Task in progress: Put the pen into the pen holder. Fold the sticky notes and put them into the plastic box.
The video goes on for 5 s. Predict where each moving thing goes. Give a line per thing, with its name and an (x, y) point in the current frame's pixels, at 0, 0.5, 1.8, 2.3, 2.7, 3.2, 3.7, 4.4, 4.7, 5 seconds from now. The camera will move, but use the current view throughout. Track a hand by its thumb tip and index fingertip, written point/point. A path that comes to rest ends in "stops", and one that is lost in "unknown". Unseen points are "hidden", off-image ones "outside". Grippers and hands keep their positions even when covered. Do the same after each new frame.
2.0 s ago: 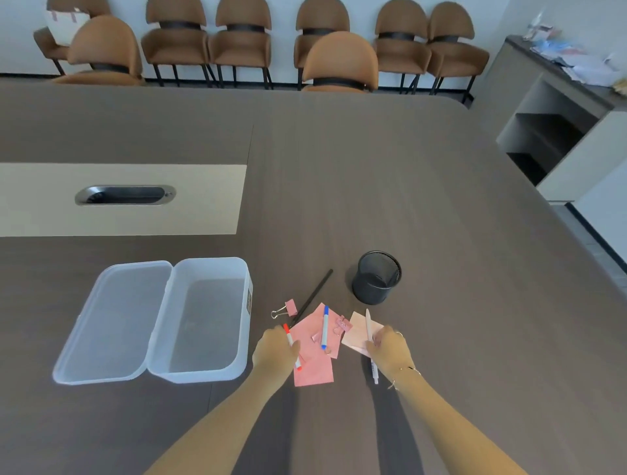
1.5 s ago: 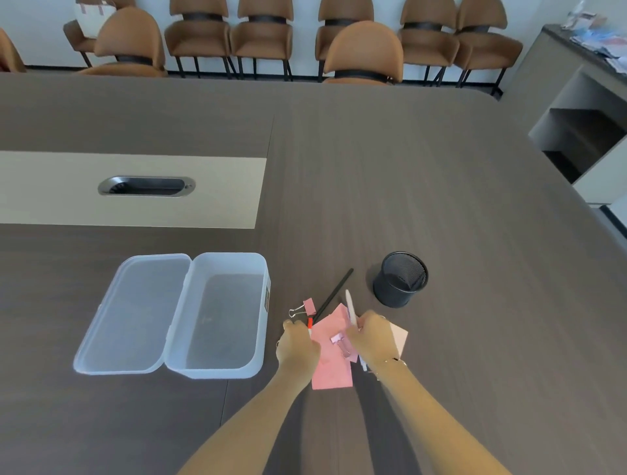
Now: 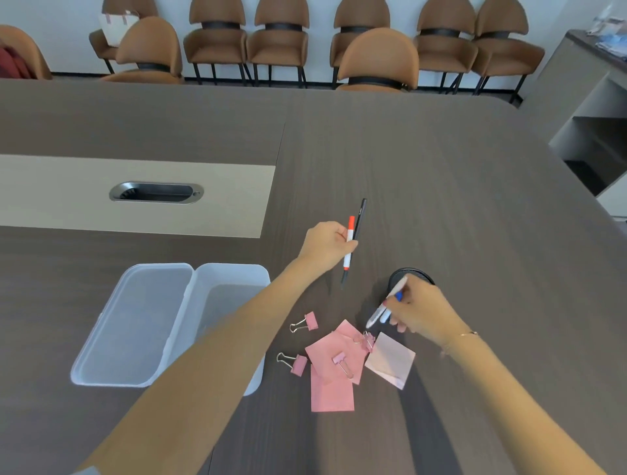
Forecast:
red-capped white marker: (349, 243) (402, 277) (398, 301) stops
thin black pen: (357, 230) (414, 263) stops
white pen: (386, 303) (422, 287) (398, 282) stops
blue-capped white marker: (391, 308) (424, 295) hidden hidden hidden hidden hidden hidden hidden hidden
pink sticky notes: (343, 363) (343, 363) (353, 371) (339, 358) (322, 345) (324, 331) (340, 330) (350, 333) (349, 333) (346, 324)
left hand: (354, 241)/(349, 244) (405, 281)/(402, 283) (339, 382)/(318, 353) (319, 368)/(315, 363) (300, 347)/(303, 346) (289, 332)/(291, 319) (312, 316)/(317, 316) (343, 339)/(333, 309) (343, 336)/(340, 317) (335, 319)/(331, 314)
right hand: (393, 301)/(396, 303) (425, 292)/(422, 298) (380, 378)/(381, 378) (359, 345)/(363, 334) (340, 345)/(346, 314) (344, 339)/(350, 328) (344, 322)/(345, 319) (359, 344)/(359, 333) (356, 341)/(352, 325) (363, 331)/(354, 324)

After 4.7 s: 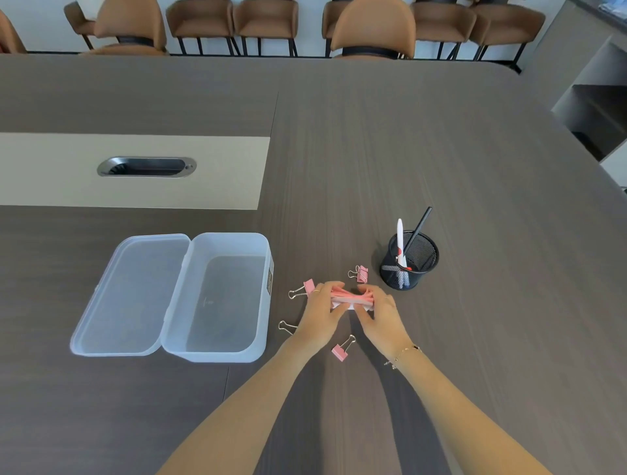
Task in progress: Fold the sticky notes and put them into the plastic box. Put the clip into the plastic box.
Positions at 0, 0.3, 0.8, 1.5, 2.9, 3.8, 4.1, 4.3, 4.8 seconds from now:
pink sticky notes: (352, 299) (349, 289) (229, 259) (229, 269) stops
pink binder clip: (287, 327) (287, 327) (287, 327) (287, 327) (301, 340) (223, 327) (201, 340) stops
pink binder clip: (361, 274) (361, 274) (361, 274) (361, 274) hidden (236, 282) (233, 299) (230, 317) (219, 314)
pink binder clip: (341, 351) (341, 351) (341, 351) (341, 351) (341, 354) (231, 287) (235, 302) (238, 305) (247, 313)
translucent plastic box lid: (130, 294) (130, 294) (130, 294) (130, 294) (130, 294) (130, 294) (130, 294) (130, 294) (143, 293)
left hand: (346, 301)/(343, 283) (338, 284)/(334, 279) (205, 255)/(214, 248) (252, 241)/(265, 231) (291, 347)/(300, 320) (223, 329)/(217, 331) (198, 311)/(212, 304) (161, 291)/(181, 287) (125, 299)/(89, 283)
right hand: (359, 305)/(356, 290) (366, 295)/(358, 289) (247, 259)/(252, 252) (312, 230)/(303, 221) (346, 368)/(331, 340) (231, 292)/(237, 284) (239, 300)/(240, 294) (234, 315)/(240, 312) (254, 286)/(262, 252)

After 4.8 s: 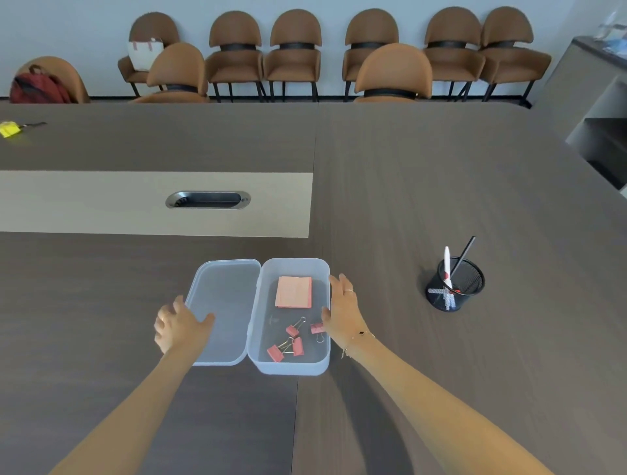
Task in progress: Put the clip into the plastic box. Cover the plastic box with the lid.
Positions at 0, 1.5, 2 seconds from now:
translucent plastic box lid: (222, 310) (296, 310) (297, 309)
left hand: (213, 315)/(182, 301) (324, 351)/(303, 292) (325, 350)/(304, 293)
right hand: (323, 305)/(327, 276) (331, 323)/(327, 328) (334, 323)/(332, 322)

